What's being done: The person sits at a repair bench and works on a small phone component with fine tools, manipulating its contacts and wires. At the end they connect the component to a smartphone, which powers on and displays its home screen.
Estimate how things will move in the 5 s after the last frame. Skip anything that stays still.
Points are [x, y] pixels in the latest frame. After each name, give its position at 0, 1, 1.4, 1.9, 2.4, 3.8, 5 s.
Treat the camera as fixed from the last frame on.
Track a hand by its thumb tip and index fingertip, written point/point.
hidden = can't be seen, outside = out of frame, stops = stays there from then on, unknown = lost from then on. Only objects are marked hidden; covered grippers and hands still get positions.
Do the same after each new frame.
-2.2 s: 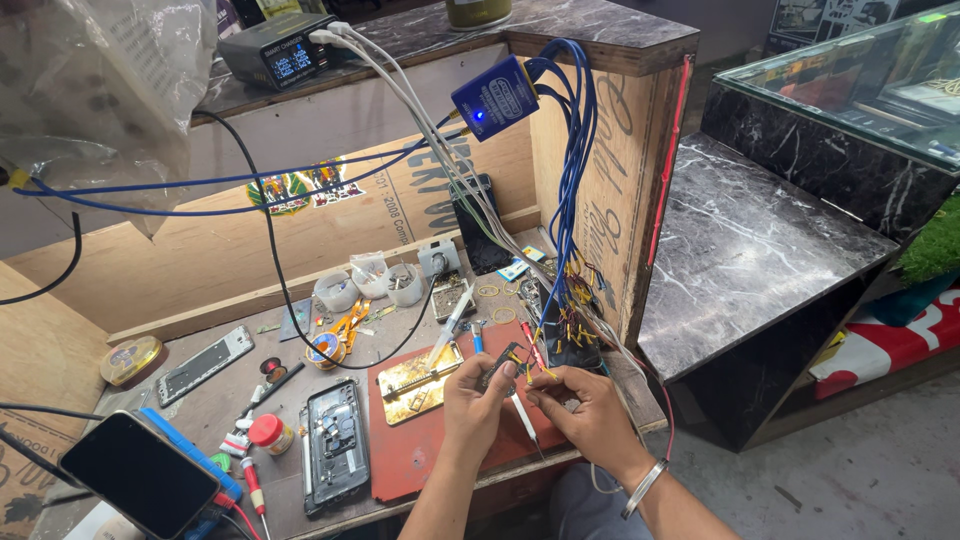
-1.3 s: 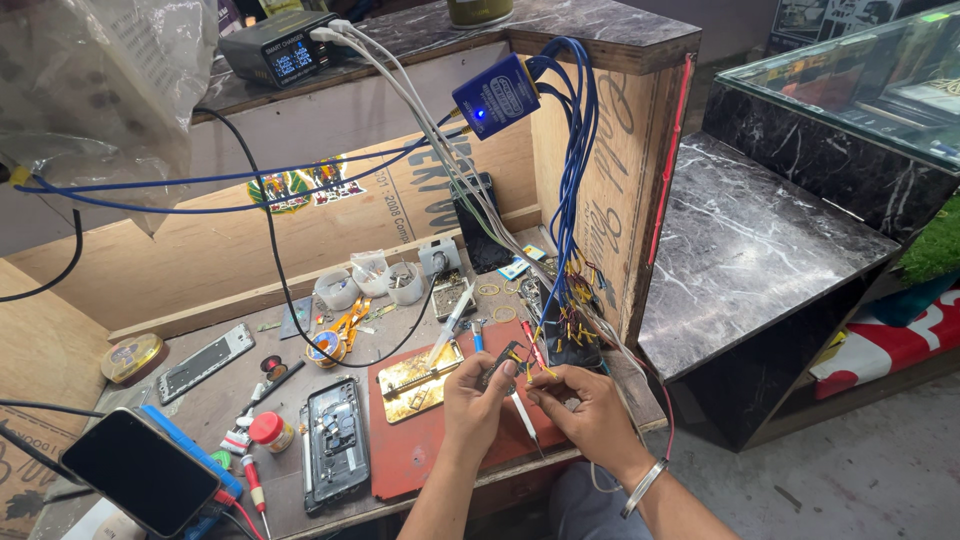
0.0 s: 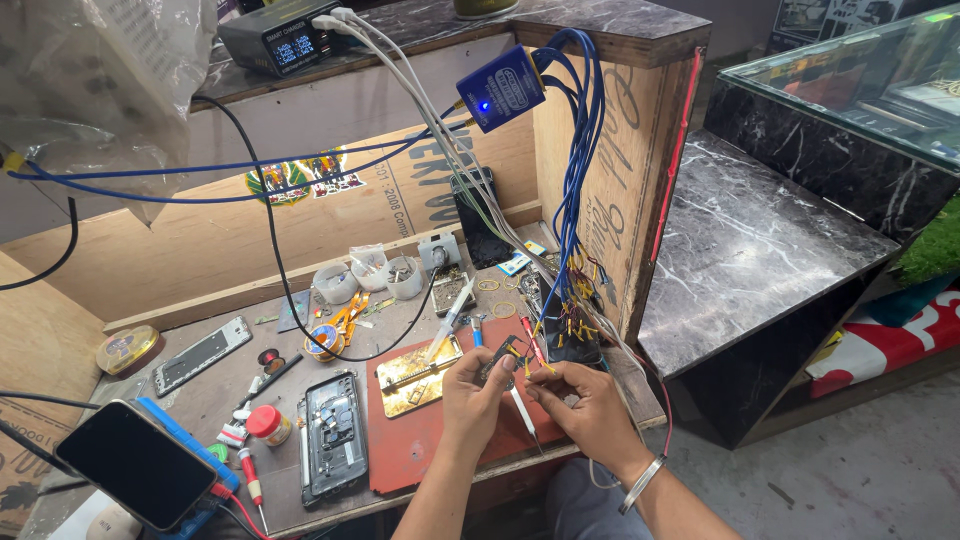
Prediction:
blue power lead with yellow-tipped connectors: [535, 336] [534, 332] [525, 324] [521, 320] stops
left hand: [509, 360]/[509, 372] [515, 360]/[512, 363] [506, 348]/[506, 351] [500, 343]/[498, 348] [495, 343]/[503, 340] [497, 342]/[496, 345] [499, 348]/[497, 356]
right hand: [533, 392]/[533, 381] [536, 393]/[534, 382] [534, 387]/[535, 377] [526, 340]/[524, 328] [513, 343]/[512, 317] [513, 358]/[513, 340] [509, 365]/[512, 351]

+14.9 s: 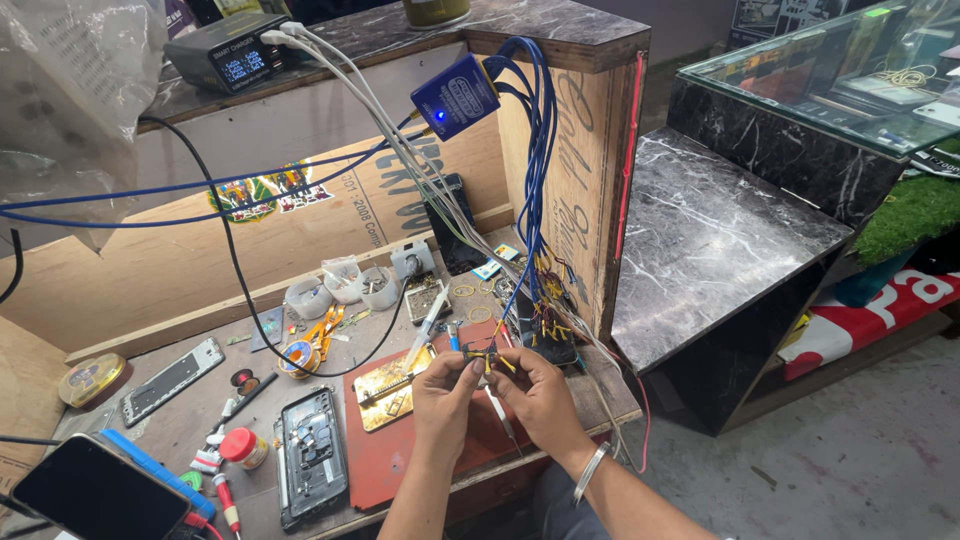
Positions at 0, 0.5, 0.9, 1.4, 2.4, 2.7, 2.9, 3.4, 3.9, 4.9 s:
blue power lead with yellow-tipped connectors: [499, 327] [501, 326] [500, 327] [497, 328] [498, 328] [502, 324] [503, 329] [513, 308] stops
left hand: [479, 364]/[479, 364] [480, 364]/[480, 363] [479, 367]/[480, 362] [476, 366]/[477, 369] [475, 366]/[475, 365] [467, 364]/[460, 351] [437, 380]/[437, 383] [193, 539]/outside [119, 518]/outside [109, 521]/outside
right hand: [491, 376]/[491, 362] [488, 375]/[491, 361] [495, 373]/[492, 355] [493, 373]/[488, 359] [492, 371]/[488, 358] [493, 368]/[490, 356] [495, 367]/[493, 355] [500, 353]/[498, 342] stops

